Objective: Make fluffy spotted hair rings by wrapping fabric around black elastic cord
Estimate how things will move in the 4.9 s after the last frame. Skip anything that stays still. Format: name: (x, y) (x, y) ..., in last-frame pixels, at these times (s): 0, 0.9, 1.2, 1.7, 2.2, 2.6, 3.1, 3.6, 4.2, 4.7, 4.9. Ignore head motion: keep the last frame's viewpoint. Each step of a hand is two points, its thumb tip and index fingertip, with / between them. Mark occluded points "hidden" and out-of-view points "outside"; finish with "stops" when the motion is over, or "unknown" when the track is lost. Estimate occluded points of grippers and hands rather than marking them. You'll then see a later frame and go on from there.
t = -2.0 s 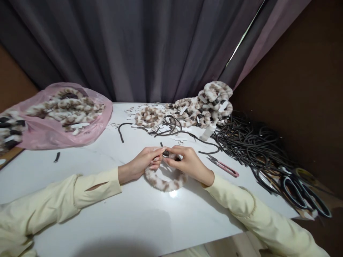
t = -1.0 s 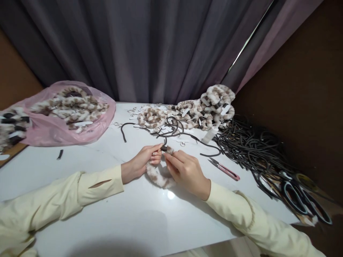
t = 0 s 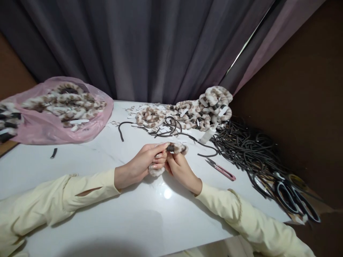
fluffy spotted ring with black cord wrap: (165, 157) (167, 153) (166, 154) (164, 162) (166, 177) (166, 183) (166, 176) (160, 163) (158, 160) (164, 156) (166, 150)
left hand: (171, 144)/(162, 154) (167, 150)/(160, 158) (164, 147)/(157, 155) (165, 151)/(156, 159) (166, 154)/(158, 162) (168, 164)/(168, 166) (168, 154)/(160, 163) (166, 143)/(159, 152) (162, 140)/(156, 146) (168, 149)/(161, 160) (164, 155)/(161, 159)
right hand: (166, 151)/(167, 163) (162, 155)/(164, 170) (163, 159)/(166, 171) (172, 152)/(169, 157) (168, 148)/(168, 154) (164, 154)/(167, 162) (175, 143)/(172, 141) (164, 155)/(162, 148) (165, 156)/(164, 143) (167, 156)/(167, 171) (165, 156)/(169, 171)

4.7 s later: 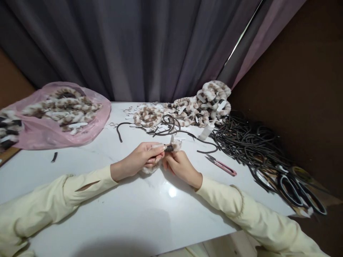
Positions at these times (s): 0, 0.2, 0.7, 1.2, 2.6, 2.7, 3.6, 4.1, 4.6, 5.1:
fluffy spotted ring with black cord wrap: (162, 154) (164, 148) (161, 151) (162, 152) (160, 167) (161, 167) (164, 171) (162, 171) (163, 170) (167, 176)
left hand: (166, 147)/(159, 158) (162, 153)/(159, 158) (161, 149)/(157, 155) (157, 152)/(162, 152) (155, 170)/(161, 170) (156, 170)/(161, 170) (166, 158)/(160, 172) (166, 153)/(159, 169) (165, 153)/(158, 167) (158, 166)/(159, 171)
right hand: (166, 154)/(166, 169) (164, 154)/(168, 169) (170, 166)/(166, 169) (171, 157)/(166, 159) (174, 166)/(162, 163) (176, 166)/(162, 166) (172, 162)/(164, 158) (170, 165)/(164, 159) (175, 155)/(168, 157) (166, 166)/(169, 157)

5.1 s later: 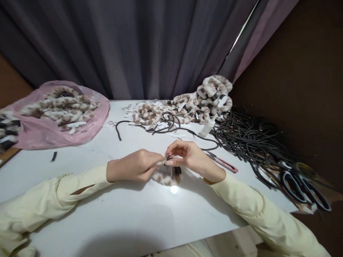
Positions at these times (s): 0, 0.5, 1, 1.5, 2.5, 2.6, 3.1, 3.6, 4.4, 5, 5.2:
fluffy spotted ring with black cord wrap: (166, 173) (164, 182) (163, 150) (155, 161) (148, 167) (148, 168) (149, 165) (150, 164) (148, 164) (147, 168) (147, 168)
left hand: (157, 163)/(158, 169) (160, 172)/(156, 174) (162, 160)/(158, 165) (169, 153)/(168, 163) (166, 163)/(167, 165) (168, 164)/(168, 166) (166, 151)/(163, 157) (165, 150)/(163, 158) (166, 150)/(165, 160) (162, 155)/(163, 163) (162, 156)/(162, 163)
right hand: (165, 163)/(168, 155) (168, 171)/(164, 173) (171, 158)/(159, 155) (168, 160)/(164, 144) (167, 166)/(161, 156) (168, 167)/(159, 156) (165, 157)/(171, 164) (164, 158)/(165, 165) (168, 154)/(164, 151) (163, 157)/(158, 155) (162, 157)/(159, 156)

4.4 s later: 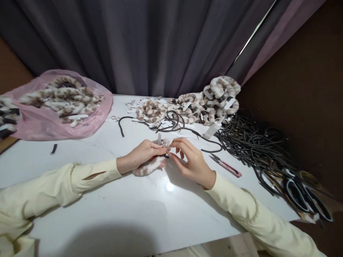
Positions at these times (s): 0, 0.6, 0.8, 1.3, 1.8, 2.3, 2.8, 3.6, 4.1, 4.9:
fluffy spotted ring with black cord wrap: (152, 163) (150, 167) (150, 167) (150, 167) (146, 171) (146, 171) (150, 164) (153, 160) stops
small translucent glue bottle: (211, 131) (211, 131) (211, 131) (211, 131) (211, 131) (211, 131) (211, 131) (208, 131) (183, 142) (194, 140)
left hand: (170, 150)/(168, 160) (166, 155)/(166, 163) (166, 155)/(166, 163) (168, 153)/(167, 162) (171, 168)/(160, 171) (166, 163)/(160, 166) (171, 153)/(170, 159) (168, 145)/(170, 147) (170, 146)/(172, 149) (168, 145)/(169, 147)
right hand: (173, 155)/(169, 151) (167, 157)/(163, 154) (166, 157)/(163, 155) (167, 156)/(162, 148) (168, 163)/(162, 165) (167, 164)/(164, 165) (192, 135)/(193, 132) (192, 137)/(196, 142) (171, 153)/(172, 148) (189, 143)/(190, 142)

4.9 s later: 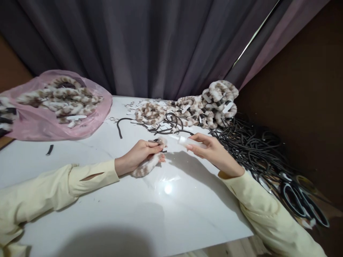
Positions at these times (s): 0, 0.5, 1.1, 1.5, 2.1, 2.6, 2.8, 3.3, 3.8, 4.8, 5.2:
small translucent glue bottle: (192, 143) (192, 150) (191, 150) (193, 150) stops
right hand: (187, 146)/(188, 144) (183, 150)/(187, 149) stops

